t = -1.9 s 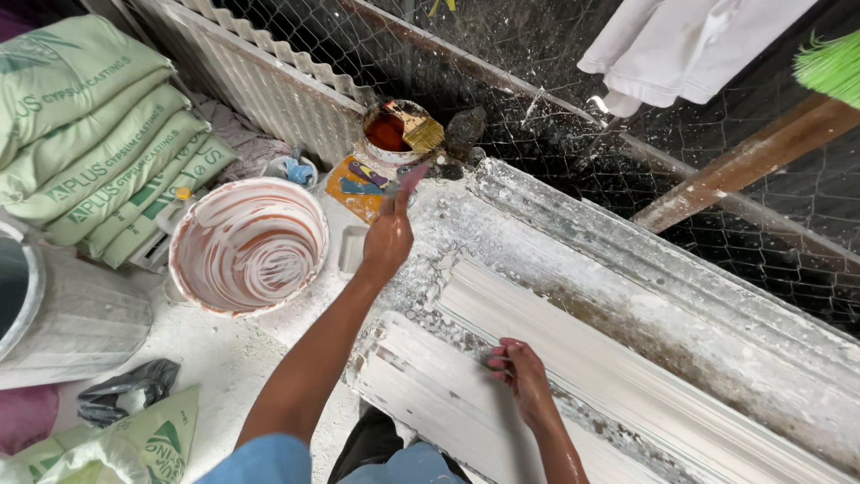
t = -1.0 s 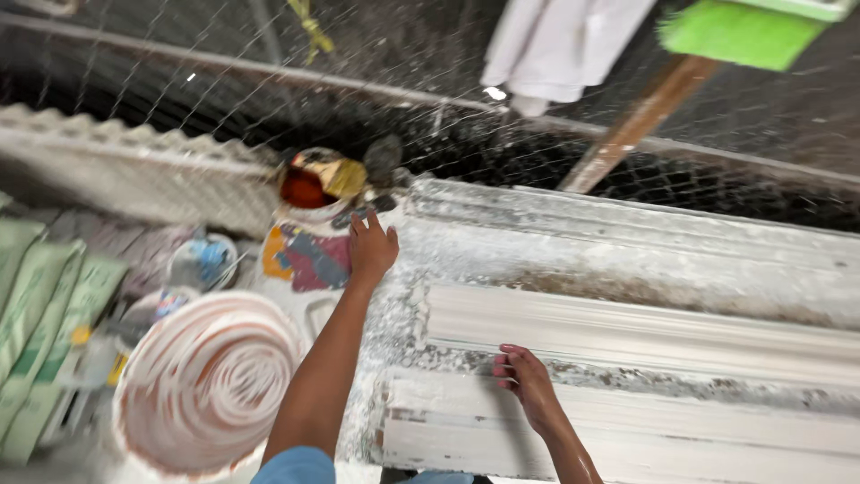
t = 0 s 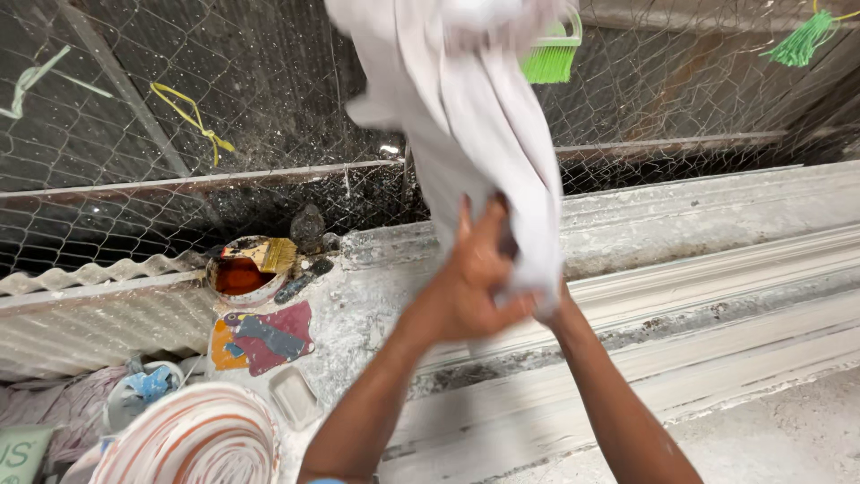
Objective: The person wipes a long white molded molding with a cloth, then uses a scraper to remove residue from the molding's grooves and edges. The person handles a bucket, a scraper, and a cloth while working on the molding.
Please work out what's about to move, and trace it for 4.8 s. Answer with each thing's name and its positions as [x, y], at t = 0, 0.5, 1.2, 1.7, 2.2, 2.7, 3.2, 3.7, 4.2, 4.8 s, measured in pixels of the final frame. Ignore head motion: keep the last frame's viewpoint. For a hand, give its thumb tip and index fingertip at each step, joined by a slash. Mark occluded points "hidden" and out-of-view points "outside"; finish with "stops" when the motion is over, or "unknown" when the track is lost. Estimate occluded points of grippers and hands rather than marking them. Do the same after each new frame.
white cloth: [477, 148] [624, 383] outside outside outside outside outside outside outside outside
left hand: [537, 299]/[532, 290] outside outside outside/[597, 473] [561, 451]/[556, 425] [569, 476]/[558, 452] outside outside outside [620, 413]/[594, 373]
right hand: [529, 251]/[509, 235] [624, 265]/[595, 245] [678, 474]/[649, 431] [575, 387]/[563, 382] [530, 448]/[508, 412] outside outside outside outside outside/[549, 471]

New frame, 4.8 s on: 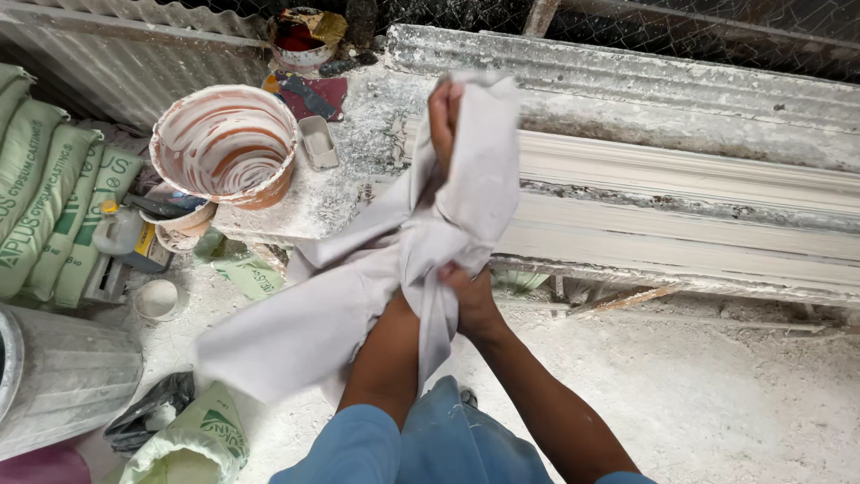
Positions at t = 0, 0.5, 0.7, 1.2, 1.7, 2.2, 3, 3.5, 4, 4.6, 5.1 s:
white cloth: [403, 255] [526, 243] [530, 246] [496, 282] [518, 268] [497, 308] [503, 302] [473, 343] [464, 343] [419, 361] [462, 330]
left hand: [504, 152]/[507, 139] [525, 267]/[509, 221] [530, 308]/[505, 241] [458, 218]/[504, 230] [497, 288]/[490, 261] [546, 298]/[506, 213] [482, 292]/[476, 264] [434, 324]/[452, 274] [456, 303]/[412, 266] [439, 304]/[442, 287] [447, 340]/[461, 315]
right hand: [451, 238]/[443, 211] [540, 203]/[532, 170] [529, 202]/[524, 168] [520, 231]/[515, 198] [562, 217]/[562, 186] [537, 252]/[516, 205] [499, 264]/[486, 234] [472, 293]/[474, 261] [435, 318]/[435, 281] [440, 359]/[440, 329] [500, 275]/[500, 271]

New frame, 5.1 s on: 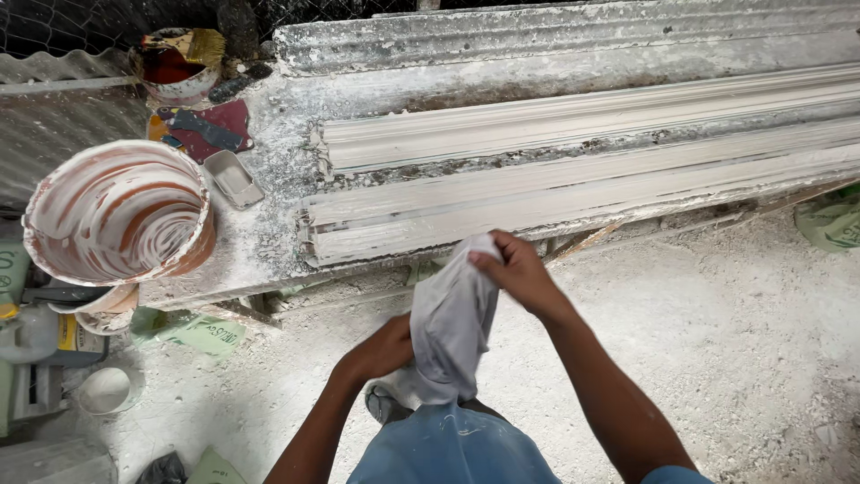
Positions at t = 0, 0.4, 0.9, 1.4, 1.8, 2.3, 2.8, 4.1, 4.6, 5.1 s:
white cloth: [450, 323] [458, 299] [432, 289] [431, 307] [410, 314] [444, 327] [498, 303] outside outside outside
left hand: [438, 337]/[444, 308] [453, 269]/[443, 244] [400, 269]/[431, 259] [421, 275]/[418, 254] [404, 257]/[419, 260] [481, 279]/[475, 300] [501, 254]/[490, 257] outside outside outside
right hand: [472, 258]/[470, 254] [467, 256]/[436, 231] [399, 314]/[402, 273] [423, 325]/[418, 272] [435, 334]/[423, 288] [472, 307]/[480, 240] [550, 258]/[533, 246] [459, 191]/[458, 171] unknown

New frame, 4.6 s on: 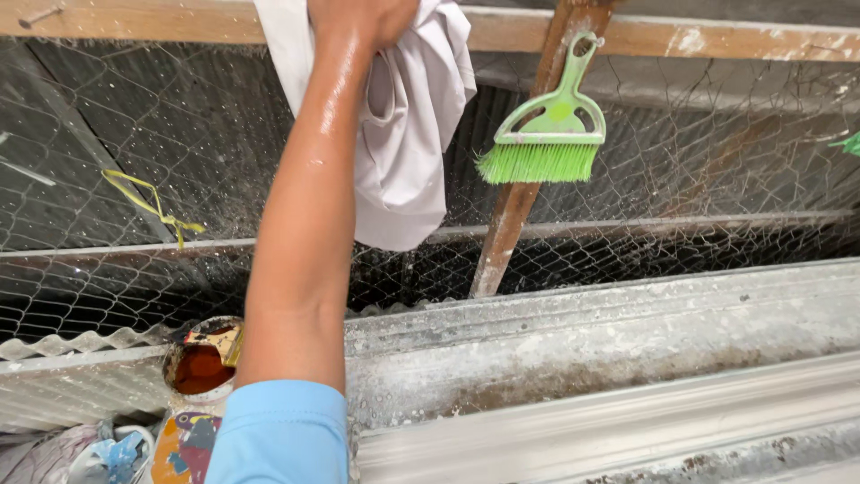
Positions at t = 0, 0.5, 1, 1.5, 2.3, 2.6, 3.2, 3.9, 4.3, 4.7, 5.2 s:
white cloth: [396, 128] [395, 187] [395, 187] [395, 187] [395, 187] [395, 187] [395, 187] hidden hidden hidden hidden
small rectangular plastic tub: outside outside outside outside outside outside [278, 479] outside outside outside outside
left hand: [400, 0]/[378, 22] [386, 45]/[380, 7] outside outside outside outside outside outside outside outside outside

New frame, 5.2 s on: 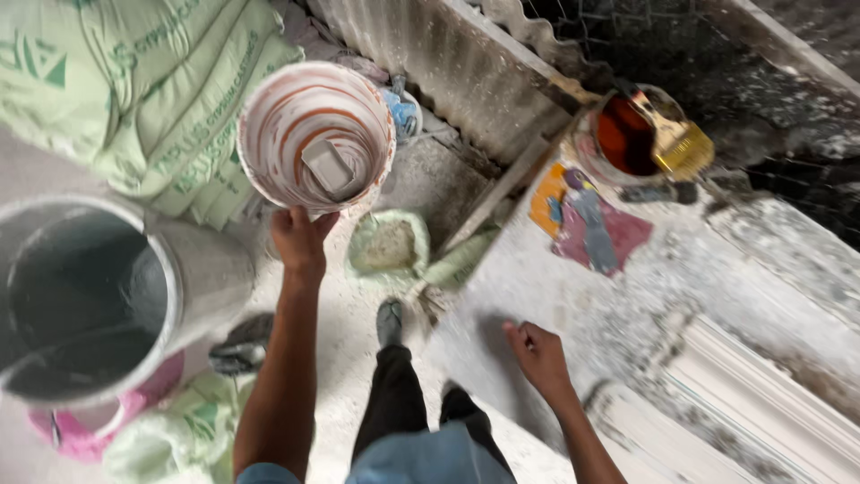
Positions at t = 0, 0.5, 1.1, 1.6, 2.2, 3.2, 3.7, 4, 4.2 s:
plaster-streaked orange bucket: [317, 138] [368, 137] [360, 146] [360, 164] stops
small rectangular plastic tub: [327, 167] [366, 154] [357, 164] [358, 181] stops
maroon scraper sheet with gray template: [598, 231] [598, 231] [598, 231] [598, 231] [598, 231] [598, 231] [574, 270] [567, 269] [578, 277]
orange plastic scraper: [548, 200] [548, 200] [548, 200] [548, 200] [548, 200] [548, 200] [538, 219] [541, 221] [554, 237]
purple-handled putty knife: [578, 183] [578, 183] [578, 183] [586, 194] [595, 208] [603, 362] [610, 283] [608, 279] [617, 285]
left hand: [298, 206]/[306, 206] [355, 171]/[349, 174] [382, 162]/[379, 150] [549, 218]/[570, 209] [567, 210]/[578, 196] [526, 300]/[521, 280] [508, 237]/[503, 219] [520, 238]/[514, 230] [527, 256]/[522, 247]
right hand: [508, 331]/[511, 342] [480, 313]/[487, 295] [462, 326]/[468, 306] [505, 387]/[516, 371] [582, 405]/[581, 387] [592, 374]/[575, 369] [584, 297]/[579, 304] [569, 286]/[568, 302] [572, 290]/[575, 310]

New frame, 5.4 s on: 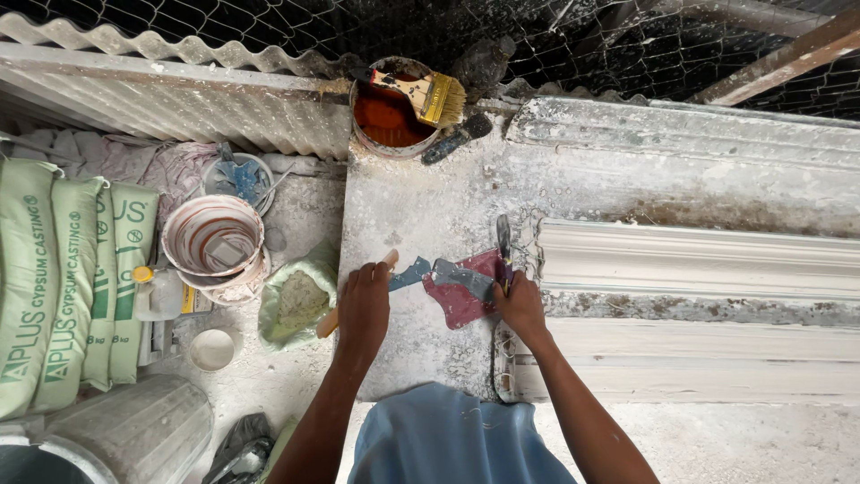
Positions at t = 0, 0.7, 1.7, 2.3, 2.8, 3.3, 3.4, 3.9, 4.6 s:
orange plastic scraper: [352, 298] [378, 175] [368, 192] [423, 167] [427, 172] [394, 179] [395, 186] [316, 173] [360, 199]
purple-handled putty knife: [504, 253] [470, 165] [414, 182] [515, 234] [521, 251] [517, 247] [511, 246] [505, 247] [514, 248]
dark plaster-speckled flat tool: [456, 138] [456, 138] [456, 138] [518, 268] [527, 292] [524, 291] [521, 292] [513, 295] [518, 289]
left hand: [387, 279]/[384, 267] [385, 196]/[389, 181] [363, 221]/[376, 196] [439, 169]/[436, 168] [439, 172]/[437, 171] [395, 194]/[400, 182] [391, 201]/[398, 195] [329, 174]/[330, 173] [370, 201]/[373, 200]
right hand: [496, 284]/[510, 286] [458, 190]/[466, 178] [433, 189]/[434, 173] [502, 269]/[505, 268] [508, 285]/[516, 268] [506, 292]/[516, 269] [503, 291]/[511, 272] [498, 293]/[505, 295] [503, 292]/[508, 292]

